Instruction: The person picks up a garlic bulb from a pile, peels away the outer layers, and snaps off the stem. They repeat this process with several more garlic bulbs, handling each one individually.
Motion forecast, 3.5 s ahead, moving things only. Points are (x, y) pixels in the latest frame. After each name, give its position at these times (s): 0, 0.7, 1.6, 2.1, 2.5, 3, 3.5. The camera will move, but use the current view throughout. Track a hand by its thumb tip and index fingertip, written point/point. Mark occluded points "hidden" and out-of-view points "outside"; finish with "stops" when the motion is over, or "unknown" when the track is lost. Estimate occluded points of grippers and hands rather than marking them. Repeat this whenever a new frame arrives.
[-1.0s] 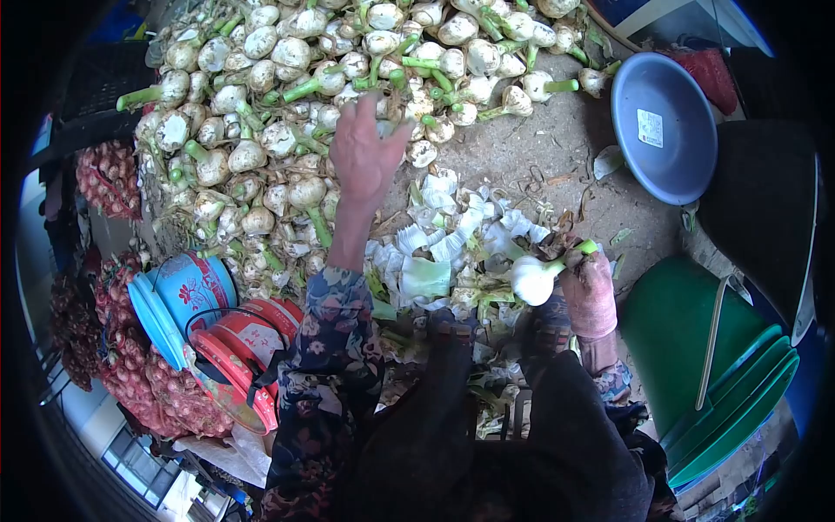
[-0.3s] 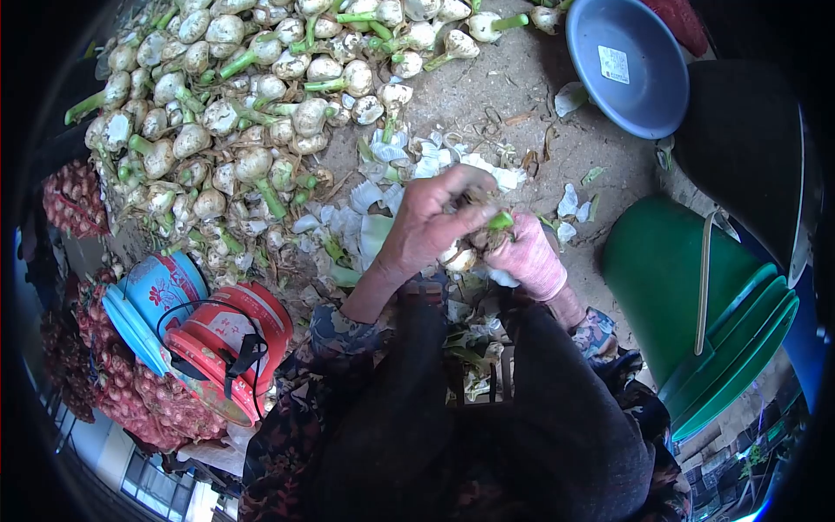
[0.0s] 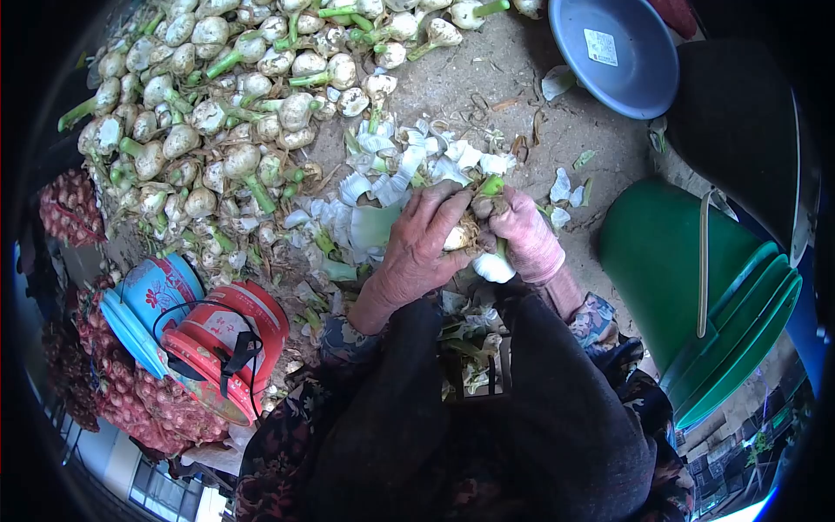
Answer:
peeled white garlic bulb with green stem: (493, 266) (488, 261) (546, 205) (493, 271) (511, 263) (503, 262) (499, 262)
garlic bulb: (459, 234) (454, 211) (432, 239) (437, 242) (481, 201) (496, 201) (466, 227)
left hand: (474, 249)/(470, 192) (467, 218)/(444, 172) (412, 205)/(438, 208) (433, 218)/(445, 205) (445, 254)/(437, 251) (430, 238)/(414, 217) (338, 190)/(322, 189)
right hand: (482, 214)/(476, 205) (493, 211)/(482, 202) (471, 223)/(471, 202) (485, 231)/(472, 213) (542, 194)/(526, 195) (561, 182)/(538, 194) (524, 196)/(503, 208)

